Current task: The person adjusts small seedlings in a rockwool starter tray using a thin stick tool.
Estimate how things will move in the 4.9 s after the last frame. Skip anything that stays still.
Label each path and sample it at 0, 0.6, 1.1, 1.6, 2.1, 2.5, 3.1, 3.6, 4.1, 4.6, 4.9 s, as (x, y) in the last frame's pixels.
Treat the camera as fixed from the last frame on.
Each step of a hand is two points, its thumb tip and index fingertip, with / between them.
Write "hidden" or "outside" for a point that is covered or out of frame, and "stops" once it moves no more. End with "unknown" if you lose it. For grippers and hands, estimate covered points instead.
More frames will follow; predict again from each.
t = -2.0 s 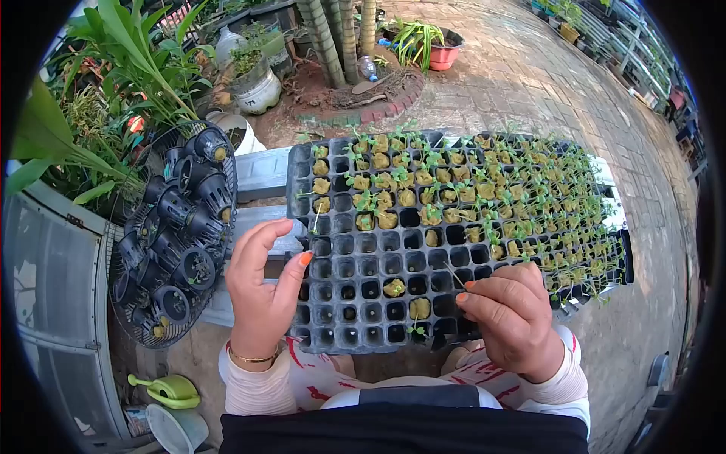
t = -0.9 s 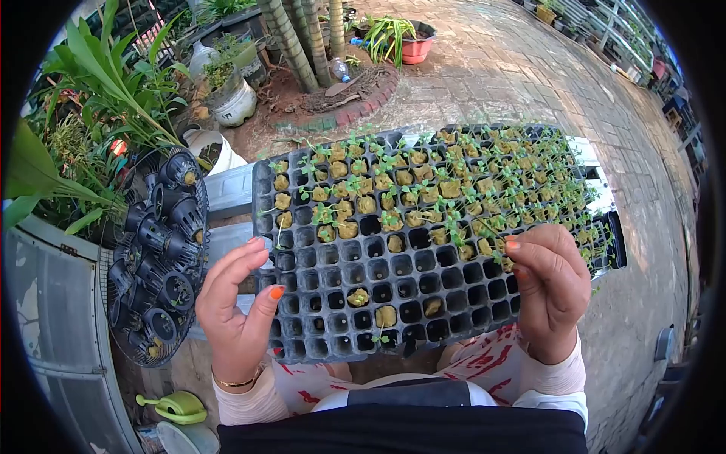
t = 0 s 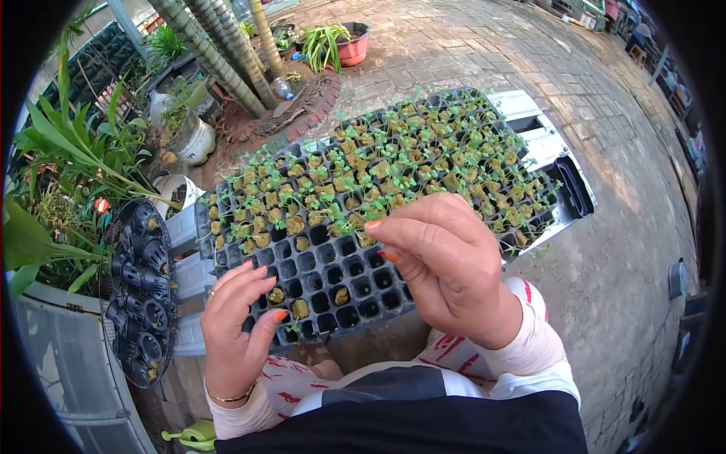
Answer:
thin wooden stick: (356, 224) (355, 258) (289, 304) (286, 308) (287, 305) (291, 313) stops
left hand: (287, 314)/(271, 283) (257, 308)/(243, 282) (262, 320)/(253, 294) (273, 334)/(264, 301) (287, 342)/(285, 313) (288, 341)/(285, 312) stops
right hand: (392, 252)/(379, 230) (388, 275)/(378, 263) (315, 325)/(301, 315) (300, 318)/(299, 311) (297, 309)/(301, 304) (303, 322)/(298, 316) (305, 328)/(294, 318) (312, 319)/(308, 310) (307, 328)/(305, 316) (311, 330)/(293, 318) (312, 330)/(292, 318)

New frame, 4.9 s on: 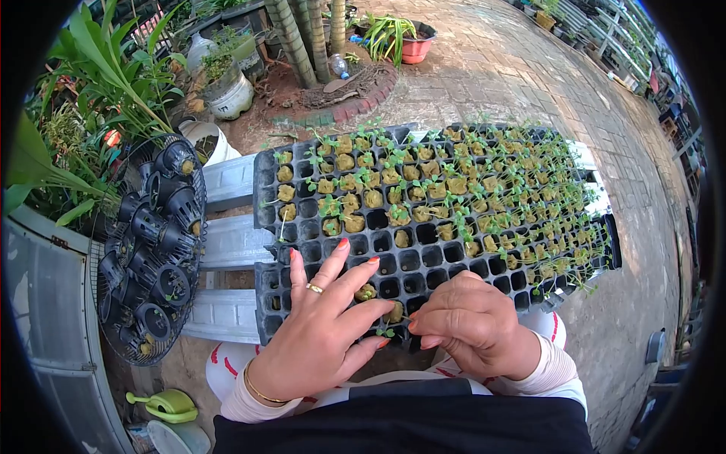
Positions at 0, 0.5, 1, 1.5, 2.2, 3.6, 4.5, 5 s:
thin wooden stick: (405, 318) (406, 318) (416, 307) (407, 307) (430, 286) (452, 254) (452, 256) (384, 227)
left hand: (378, 344)/(387, 311) (374, 342)/(384, 310) (374, 339)/(386, 309) (375, 340)/(382, 310) (367, 337)/(372, 309) (258, 273)/(251, 250) (278, 251)/(272, 233) (267, 236)/(269, 220)
right hand: (422, 339)/(416, 326) (419, 341)/(417, 326) (431, 329)/(433, 315) (420, 329)/(426, 315) (450, 302)/(458, 294) (482, 273)/(481, 266) (473, 275)/(475, 264) (415, 230)/(408, 221)

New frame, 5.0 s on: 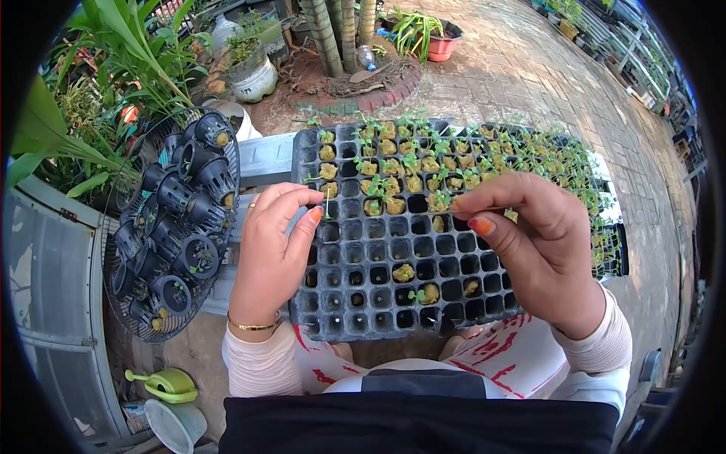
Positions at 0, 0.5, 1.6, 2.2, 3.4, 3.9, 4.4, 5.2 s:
thin wooden stick: (447, 204) (331, 171) (333, 176) (334, 168) (335, 183) (330, 171) (451, 176) (513, 299)
rockwool cube with long-stemmed seedling: (329, 190) (329, 190) (329, 190) (329, 190) (329, 192) (322, 186) (312, 215) (414, 306)
right hand: (475, 209)/(470, 200) (345, 159)/(337, 157) (337, 163)/(332, 164) (344, 152)/(339, 148) (342, 168)/(332, 168) (341, 161)/(331, 157) (435, 195)/(417, 172) (526, 300)/(524, 278)

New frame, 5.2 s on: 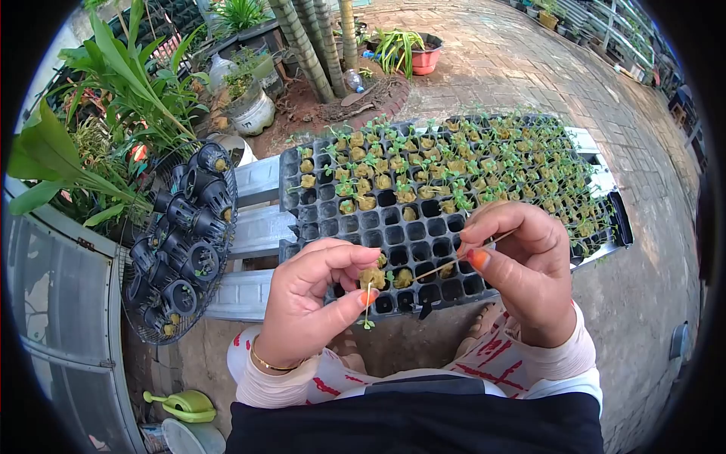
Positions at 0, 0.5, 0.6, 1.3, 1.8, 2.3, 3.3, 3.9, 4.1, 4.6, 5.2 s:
thin wooden stick: (459, 258) (403, 281) (406, 277) (411, 258) (408, 260) (445, 267) hidden hidden hidden hidden hidden
rockwool cube with long-stemmed seedling: (372, 279) (363, 268) (365, 271) (372, 275) (370, 269) (364, 272) (394, 262) (392, 262) (394, 264) (389, 271) (392, 280)
left hand: (372, 298)/(372, 257) (359, 284)/(361, 248) (360, 285)/(364, 250) (367, 293)/(370, 255) (370, 289)/(372, 248) (361, 288)/(360, 250) (386, 284)/(384, 252) (385, 272)/(382, 252) (384, 275)/(381, 256) (382, 278)/(382, 261) (378, 282)/(382, 270)
right hand: (475, 258)/(466, 234) (438, 283)/(429, 271) (436, 281)/(427, 268) (441, 265)/(433, 248) (441, 263)/(435, 250) (462, 241)/(442, 207) (412, 274)/(407, 258) (408, 272)/(400, 257) (408, 273)/(400, 261) (406, 273)/(395, 264) (408, 276)/(393, 267)

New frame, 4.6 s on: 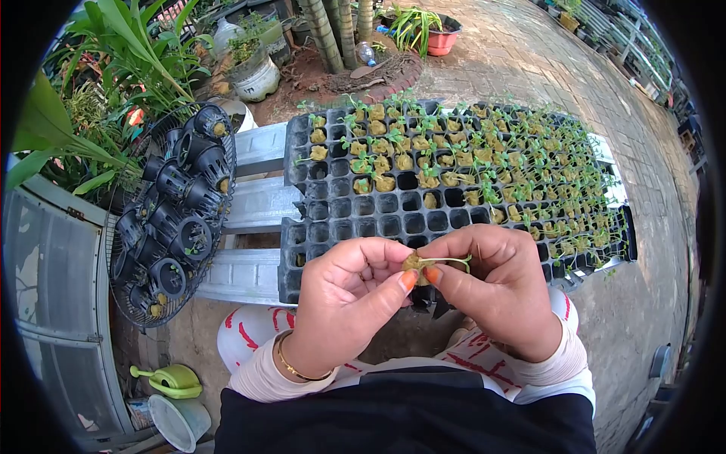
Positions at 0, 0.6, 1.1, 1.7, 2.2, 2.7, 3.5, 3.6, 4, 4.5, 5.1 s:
rockwool cube with long-stemmed seedling: (415, 267) (416, 277) (418, 278) (418, 274) (416, 275) (420, 270) (396, 278) stops
left hand: (408, 275)/(407, 255) (401, 279)/(406, 264) (398, 283)/(408, 263) (408, 287)/(397, 263) (394, 278)/(391, 268) (347, 262)/(341, 263) (399, 292)/(402, 264) (396, 290)/(398, 262) (391, 285)/(397, 257) (389, 276)/(393, 260) (391, 277)/(391, 267)
right hand: (434, 271)/(422, 260) (436, 274)/(419, 263) (438, 276)/(422, 261) (440, 277)/(429, 262) (440, 279)/(432, 263) (447, 271)/(437, 258) (433, 274)/(426, 259) (434, 277)/(428, 263) (439, 283)/(437, 275) (440, 287)/(441, 279) (442, 292)/(447, 286)

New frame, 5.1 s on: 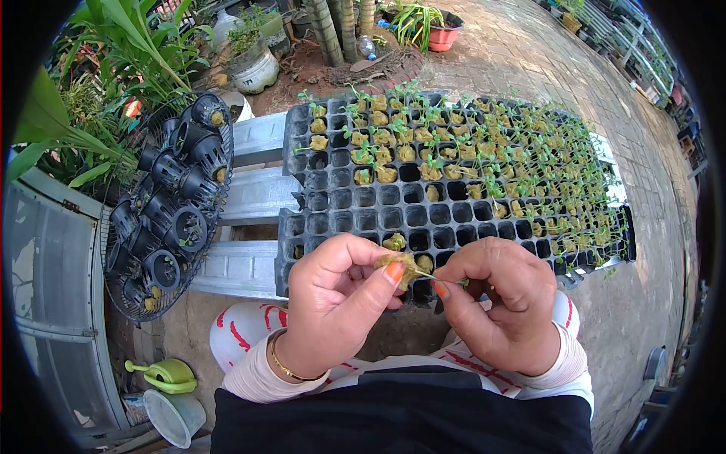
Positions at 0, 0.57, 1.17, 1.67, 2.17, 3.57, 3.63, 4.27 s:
rockwool cube with long-stemmed seedling: (397, 267) (394, 266) (393, 262) (386, 260) (414, 276) (436, 302) (436, 304) (422, 281)
left hand: (394, 270)/(394, 260) (390, 267)/(387, 262) (382, 263)/(382, 256) (373, 259)/(373, 252) (402, 279)/(412, 255) (425, 316)/(436, 281) (424, 321)/(437, 285) (408, 298)/(411, 266)

